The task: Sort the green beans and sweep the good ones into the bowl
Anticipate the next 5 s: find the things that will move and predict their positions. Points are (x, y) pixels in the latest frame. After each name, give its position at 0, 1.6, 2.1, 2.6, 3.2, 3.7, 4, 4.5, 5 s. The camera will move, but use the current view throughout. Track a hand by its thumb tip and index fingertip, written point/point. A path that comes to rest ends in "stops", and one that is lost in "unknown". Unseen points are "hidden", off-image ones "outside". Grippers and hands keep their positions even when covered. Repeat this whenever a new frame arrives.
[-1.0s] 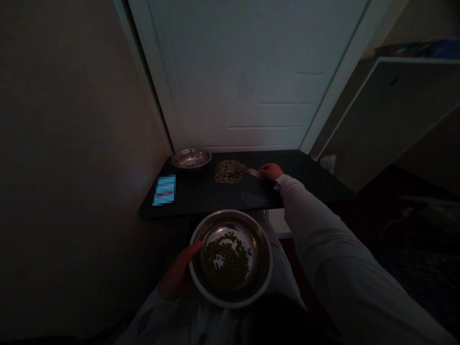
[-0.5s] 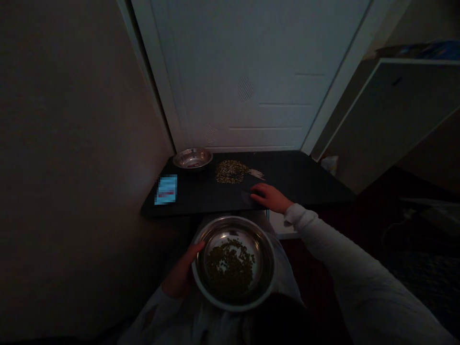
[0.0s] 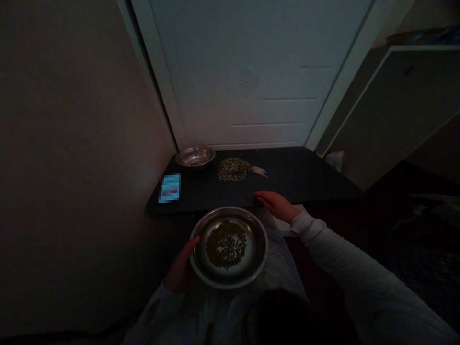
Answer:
steel bowl with green beans: (229, 247) (230, 236) (232, 234) stops
clear plastic scraper: (253, 200) (253, 180) (250, 184) (251, 186) (250, 185) (244, 187) (241, 185) (236, 189) (234, 194)
left hand: (203, 239)/(210, 239) (213, 238)/(218, 237) (215, 234)/(219, 235) stops
right hand: (259, 201)/(252, 196) (259, 180)/(256, 175) (255, 186)/(252, 181) (258, 189)/(255, 183) (257, 186)/(254, 181) (250, 188)/(246, 183) (247, 188)/(243, 183) (241, 191)/(236, 187) (241, 195)/(237, 191)

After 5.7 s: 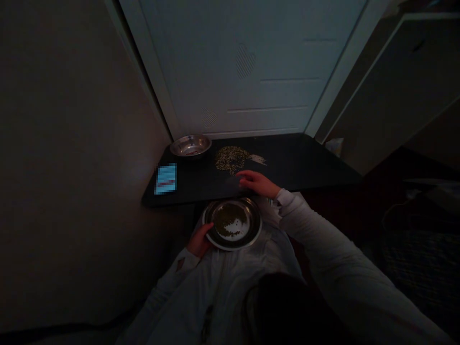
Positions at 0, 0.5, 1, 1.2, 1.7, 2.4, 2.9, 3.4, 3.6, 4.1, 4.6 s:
steel bowl with green beans: (232, 224) (232, 224) (232, 223) (232, 224) (231, 222) (232, 221) (227, 222) (223, 223) stops
clear plastic scraper: (234, 182) (246, 169) (238, 177) (240, 175) (252, 179) (243, 188) (242, 186) (225, 188) (226, 186) (241, 179) (244, 176)
left hand: (213, 223)/(216, 222) (214, 224)/(217, 222) (213, 223)/(218, 221) (213, 223)/(218, 221) (213, 222)/(216, 221) (213, 221)/(216, 220) (209, 223)/(213, 222) (206, 226)/(208, 225) stops
right hand: (242, 181)/(236, 175) (252, 170)/(249, 165) (246, 178)/(241, 174) (248, 175)/(245, 170) (261, 178)/(257, 174) (251, 189)/(247, 185) (249, 185)/(245, 180) (231, 187)/(226, 183) (233, 186)/(228, 181) (246, 178)/(243, 174) (250, 175)/(247, 171)

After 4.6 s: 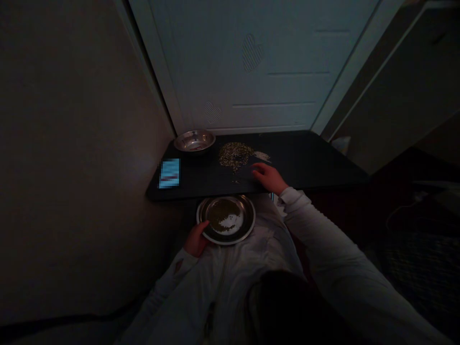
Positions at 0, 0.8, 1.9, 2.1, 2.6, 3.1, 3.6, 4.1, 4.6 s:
steel bowl with green beans: (226, 219) (227, 219) (240, 218) (243, 217) (232, 217) stops
clear plastic scraper: (247, 173) (251, 175) (246, 183) (243, 185) (243, 177) (243, 175) (237, 175) (235, 180) (232, 183)
left hand: (208, 222)/(210, 221) (209, 221)/(212, 221) (220, 215)/(224, 214) (222, 214)/(227, 213) (214, 217)/(217, 215) stops
right hand: (253, 172)/(250, 168) (259, 174)/(255, 170) (252, 184)/(248, 179) (250, 185)/(246, 180) (250, 178)/(246, 174) (250, 175)/(247, 171) (244, 176)/(241, 171) (241, 181)/(238, 176) (238, 184)/(233, 179)

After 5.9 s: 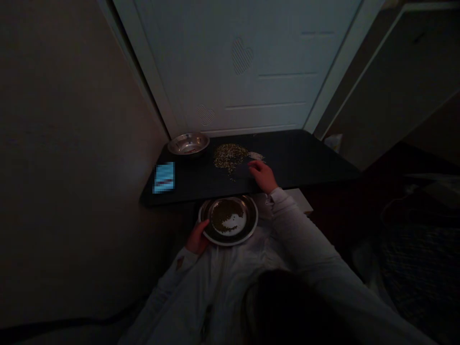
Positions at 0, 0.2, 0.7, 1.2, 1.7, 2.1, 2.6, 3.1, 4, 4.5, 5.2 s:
clear plastic scraper: (243, 170) (240, 171) (237, 177) (252, 173) (262, 169) (256, 170) (253, 170) (260, 172) stops
right hand: (250, 169)/(247, 166) (247, 171)/(244, 168) (243, 175)/(243, 175) (258, 173)/(258, 173) (269, 165)/(269, 164) (263, 169)/(263, 168) (260, 166)/(259, 165) (268, 171)/(265, 165) stops

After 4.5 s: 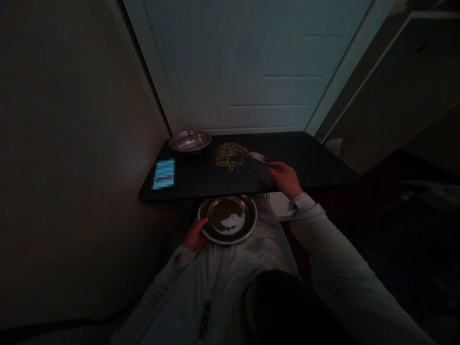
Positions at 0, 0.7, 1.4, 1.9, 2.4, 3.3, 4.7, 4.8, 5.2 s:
clear plastic scraper: (262, 171) (260, 170) (258, 169) (260, 167) (263, 169) (252, 170) (243, 173) stops
right hand: (271, 172)/(267, 166) (270, 171)/(267, 166) (267, 168)/(264, 163) (269, 164)/(268, 158) (271, 166)/(270, 161) (258, 169)/(257, 164) (250, 172)/(247, 168) (249, 173)/(247, 168) (248, 175)/(245, 172)

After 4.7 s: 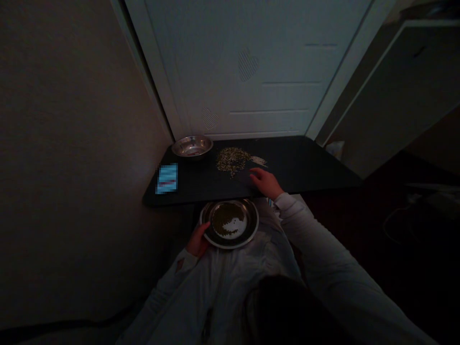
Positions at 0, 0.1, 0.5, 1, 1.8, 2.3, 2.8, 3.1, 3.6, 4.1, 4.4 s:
clear plastic scraper: (244, 177) (244, 177) (243, 181) (241, 184) (248, 174) (246, 172) (243, 174) (241, 174) (240, 175) (234, 184) (231, 189)
right hand: (251, 176)/(248, 172) (251, 177)/(248, 172) (249, 179)/(246, 176) (249, 182)/(245, 178) (252, 173)/(252, 173) (251, 171)/(250, 170) (249, 171)/(248, 170) (246, 171)/(245, 171) (246, 172)/(244, 172) (239, 180)/(239, 181) (237, 185)/(236, 184)

